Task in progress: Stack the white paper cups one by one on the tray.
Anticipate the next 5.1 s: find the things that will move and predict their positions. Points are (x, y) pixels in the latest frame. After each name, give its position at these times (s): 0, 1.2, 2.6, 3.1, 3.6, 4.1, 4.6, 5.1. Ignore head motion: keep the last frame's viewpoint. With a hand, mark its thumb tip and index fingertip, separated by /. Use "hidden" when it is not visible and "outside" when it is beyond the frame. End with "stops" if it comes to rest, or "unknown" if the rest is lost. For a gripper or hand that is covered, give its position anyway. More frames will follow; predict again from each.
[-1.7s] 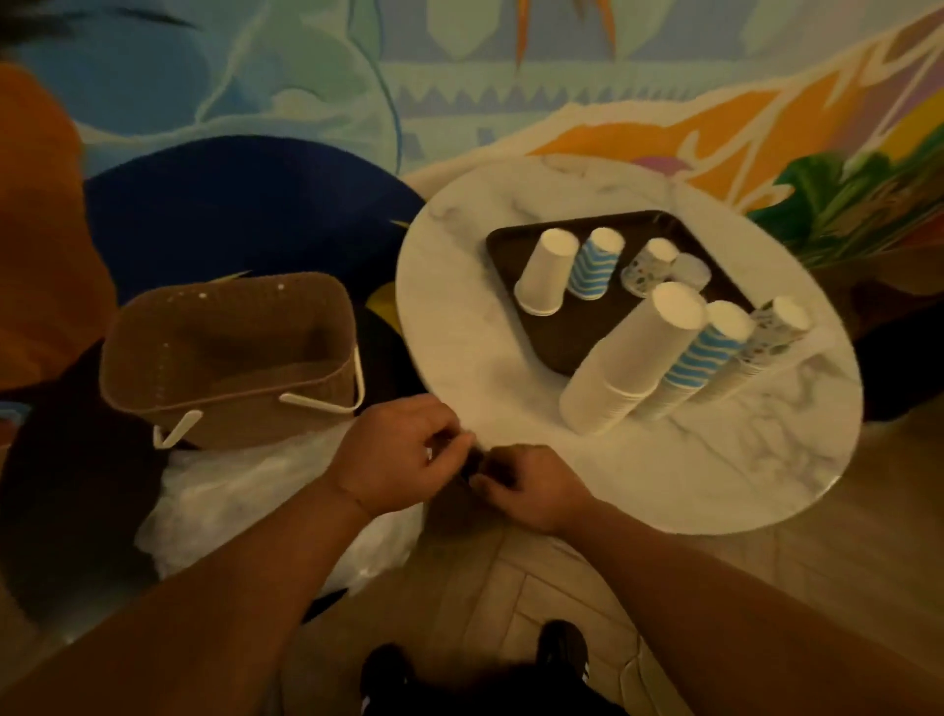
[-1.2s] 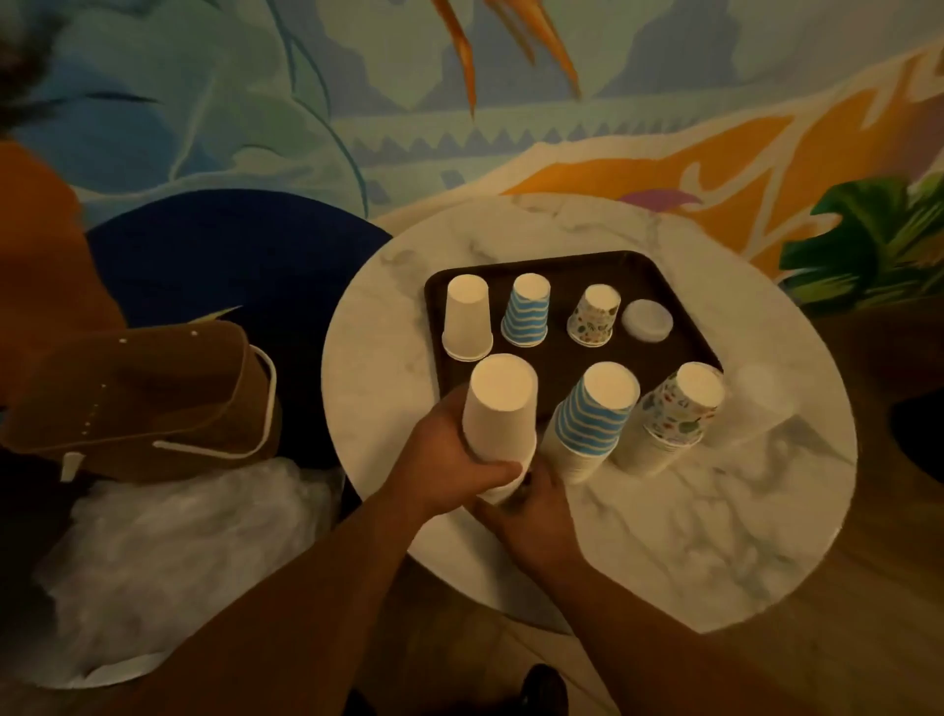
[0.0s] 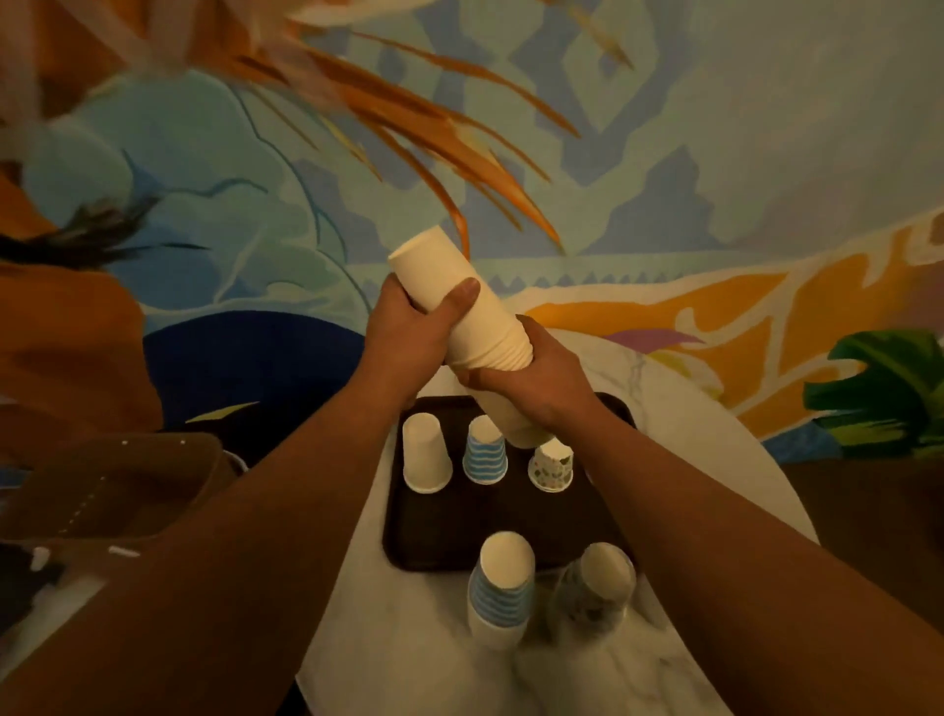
stack of white paper cups: (475, 332) (482, 391) (475, 377) (500, 394) (530, 384) (486, 394) (506, 396) (519, 401)
white paper cup: hidden hidden hidden (425, 309) (428, 415) (423, 429) (423, 429) hidden
white paper cup: hidden hidden hidden hidden hidden hidden (416, 306) (433, 431)
left hand: (475, 281)/(431, 270) (455, 343)/(427, 320) (458, 321)/(446, 298) (408, 290)/(390, 281) (440, 424)/(422, 388) (469, 319)/(447, 299) (404, 274)/(383, 265) (445, 431)/(431, 405)
right hand: (462, 369)/(494, 323) (471, 417)/(493, 379) (469, 398)/(496, 382) (486, 410)/(513, 381) (536, 386)/(527, 408) (482, 417)/(487, 399) (493, 415)/(521, 386) (507, 415)/(534, 398)

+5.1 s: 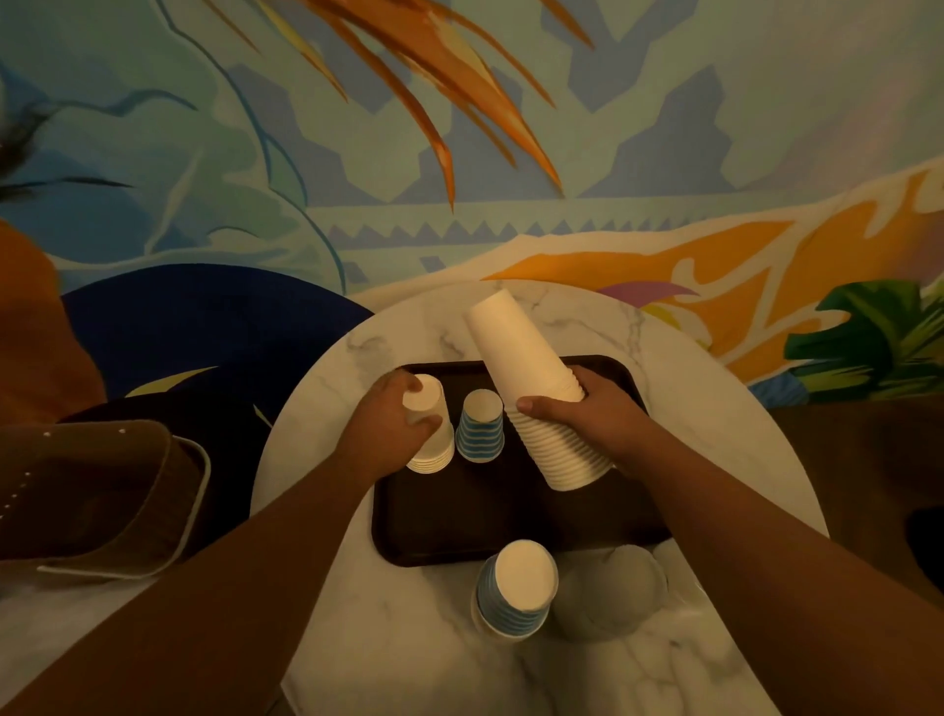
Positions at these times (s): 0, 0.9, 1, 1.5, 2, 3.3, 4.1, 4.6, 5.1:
stack of white paper cups: (537, 390) (534, 382) (531, 381) (528, 388) (494, 375) (513, 395) (522, 371) (518, 382) (530, 376)
white paper cup: hidden (399, 296) (419, 340) (419, 418) (421, 430) hidden hidden hidden hidden
white paper cup: hidden hidden hidden hidden hidden (467, 322) (418, 408) (418, 408) hidden
white paper cup: hidden hidden hidden hidden hidden hidden hidden (408, 260) (421, 402)
left hand: (440, 415)/(421, 384) (400, 285)/(359, 244) (430, 338)/(399, 289) (432, 411)/(410, 371) (453, 302)/(425, 285) (448, 280)/(424, 266) (429, 300)/(421, 295) (388, 222)/(352, 205) (434, 407)/(410, 371)
right hand: (517, 401)/(541, 375) (515, 395)/(545, 363) (514, 395)/(543, 364) (510, 404)/(531, 384) (481, 414)/(506, 371) (486, 409)/(509, 367) (521, 392)/(514, 389) (499, 403)/(517, 384) (518, 394)/(524, 386)

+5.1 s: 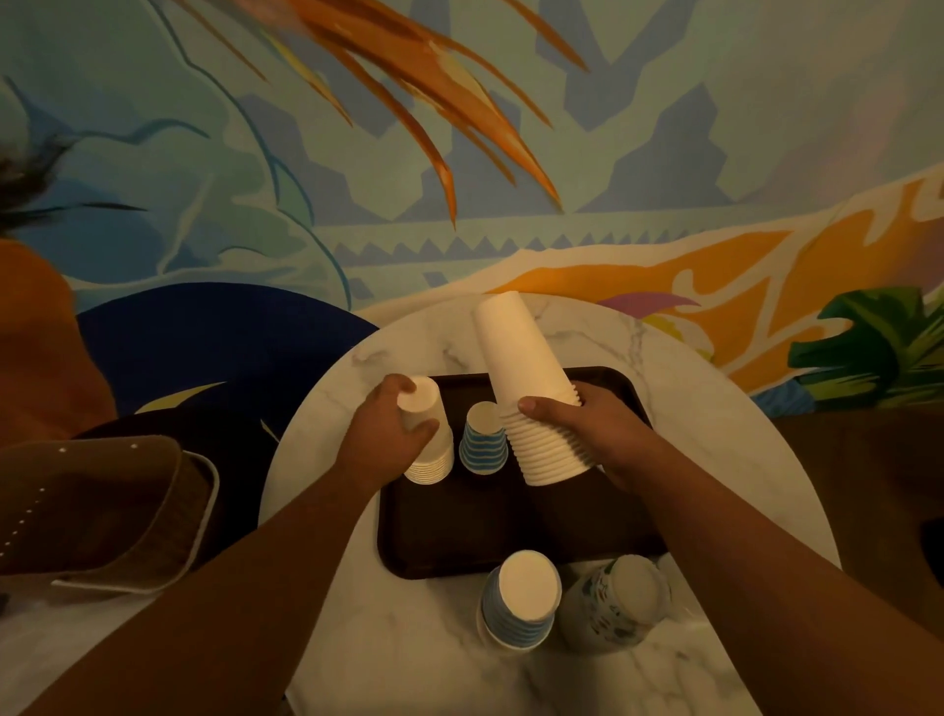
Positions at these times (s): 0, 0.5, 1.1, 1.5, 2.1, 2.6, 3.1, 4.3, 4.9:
stack of white paper cups: (531, 388) (501, 401) (526, 391) (521, 401) (496, 381) (503, 395) (521, 392) (517, 385) (497, 389)
white paper cup: hidden hidden (414, 353) (424, 420) hidden hidden hidden hidden hidden
white paper cup: hidden hidden hidden hidden hidden (423, 308) (414, 385) (417, 414) hidden
white paper cup: hidden hidden hidden hidden hidden hidden hidden (399, 319) (414, 416)
left hand: (438, 420)/(414, 385) (469, 316)/(456, 297) (432, 338)/(398, 305) (435, 356)/(413, 338) (448, 311)/(436, 300) (418, 258)/(366, 264) (453, 390)/(380, 319) (418, 306)/(350, 249) (460, 319)/(438, 290)
right hand: (519, 406)/(526, 398) (489, 436)/(495, 410) (509, 418)/(523, 400) (499, 431)/(515, 409) (484, 426)/(510, 390) (481, 428)/(521, 384) (502, 426)/(541, 393) (500, 418)/(539, 384) (488, 421)/(510, 386)

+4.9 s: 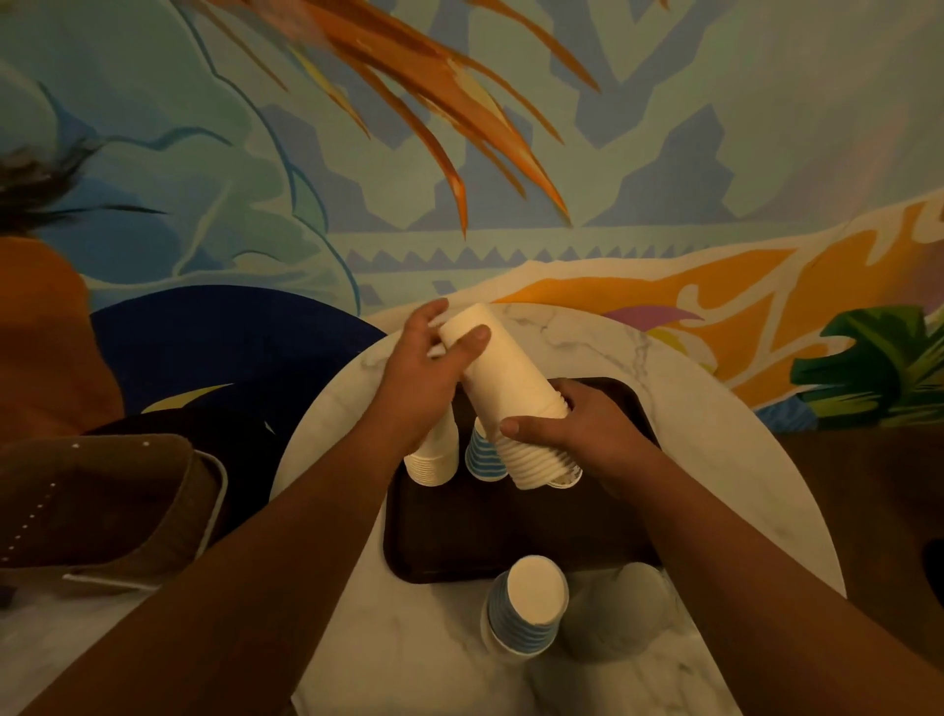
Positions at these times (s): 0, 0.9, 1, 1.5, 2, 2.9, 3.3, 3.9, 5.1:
stack of white paper cups: (509, 396) (533, 384) (531, 384) (503, 384) (531, 385) (522, 362) (506, 350) (540, 351) (541, 357)
white paper cup: hidden (419, 319) (425, 356) hidden hidden hidden hidden hidden hidden
white paper cup: hidden hidden hidden hidden (462, 333) (432, 414) hidden hidden hidden
left hand: (475, 327)/(453, 298) (429, 305)/(398, 263) (442, 350)/(415, 309) (471, 329)/(448, 300) (444, 300)/(417, 290) (453, 301)/(427, 287) (455, 288)/(441, 284) (430, 322)/(402, 295) (446, 352)/(421, 310)
right hand: (501, 427)/(521, 394) (523, 416)/(561, 385) (523, 416)/(562, 383) (509, 420)/(527, 386) (512, 406)/(548, 360) (520, 397)/(556, 363) (506, 385)/(549, 342) (535, 376)/(581, 349) (543, 366)/(583, 352)

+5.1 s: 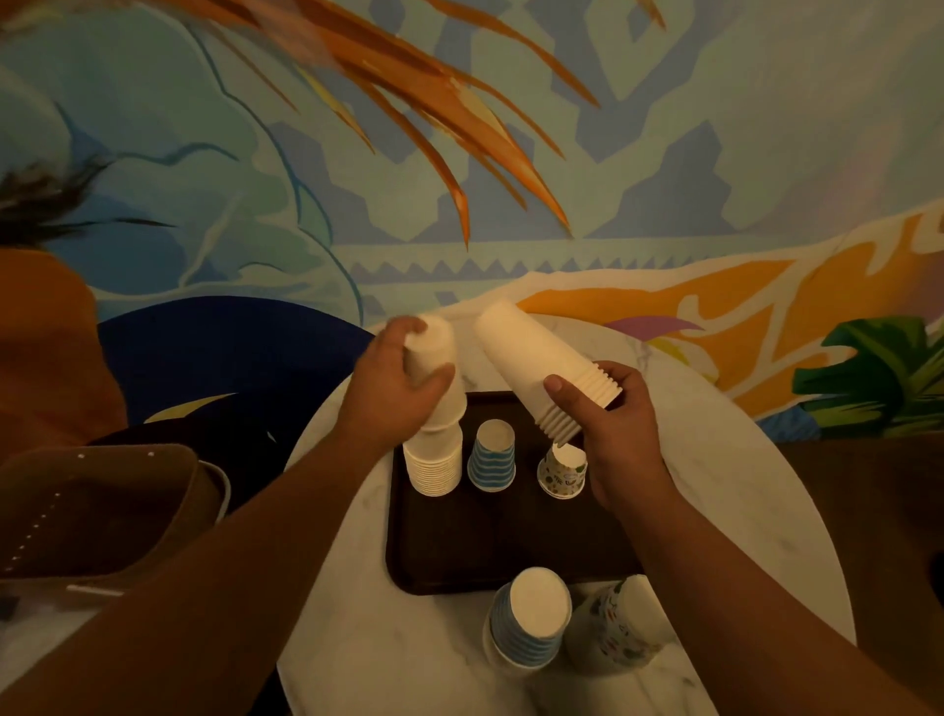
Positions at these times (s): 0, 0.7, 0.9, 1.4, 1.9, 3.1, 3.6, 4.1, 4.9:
stack of white paper cups: (543, 369) (511, 364) (533, 385) (547, 376) (537, 372) (503, 342) (530, 358) stops
white paper cup: hidden hidden (473, 340) (413, 340) (431, 373) hidden hidden hidden hidden
white paper cup: hidden hidden hidden hidden hidden hidden (387, 262) (430, 398) (432, 404)
left hand: (450, 364)/(425, 323) (471, 321)/(452, 306) (448, 314)/(427, 301) (411, 333)/(377, 295) (441, 369)/(418, 326) (481, 303)/(438, 290) (388, 243)/(315, 228) (450, 396)/(389, 336) (411, 249)/(392, 259)
right hand: (546, 379)/(585, 364) (538, 390)/(556, 354) (516, 411)/(556, 359) (555, 399)/(588, 365) (543, 393)/(578, 358) (525, 375)/(552, 340) (539, 388)/(579, 355) (550, 389)/(580, 358) (520, 378)/(561, 344)

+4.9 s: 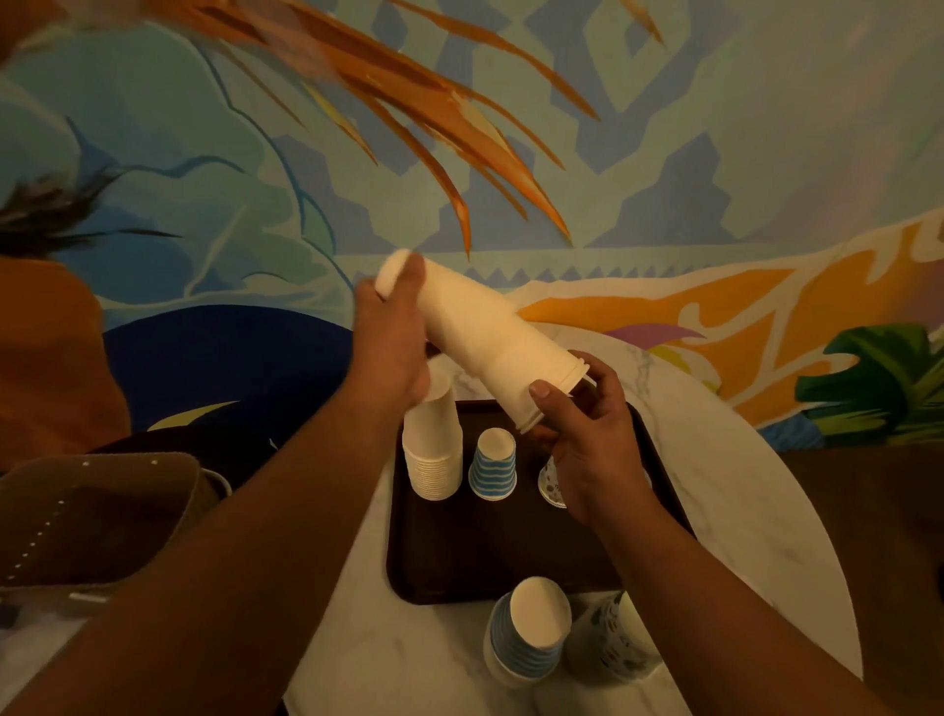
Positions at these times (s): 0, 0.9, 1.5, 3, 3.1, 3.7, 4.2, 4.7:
stack of white paper cups: (531, 372) (545, 361) (522, 364) (524, 379) (530, 363) (518, 364) (414, 307) (430, 397)
white paper cup: (447, 307) (429, 408) hidden hidden hidden hidden hidden hidden
white paper cup: hidden (385, 272) (435, 412) hidden hidden hidden hidden hidden
white paper cup: hidden hidden hidden (458, 325) (420, 290) (427, 406) (427, 406) hidden
left hand: (412, 261)/(394, 270) (358, 223)/(329, 229) (430, 318)/(412, 307) (420, 277)/(409, 272) (382, 243)/(367, 237) (434, 323)/(419, 307) (419, 280)/(395, 245) (449, 399)/(434, 366)
right hand: (519, 388)/(560, 354) (559, 385)/(590, 362) (548, 393)/(566, 366) (534, 393)/(558, 358) (555, 389)/(575, 363) (546, 392)/(555, 375) (434, 436)/(471, 378) (429, 465)/(447, 418)

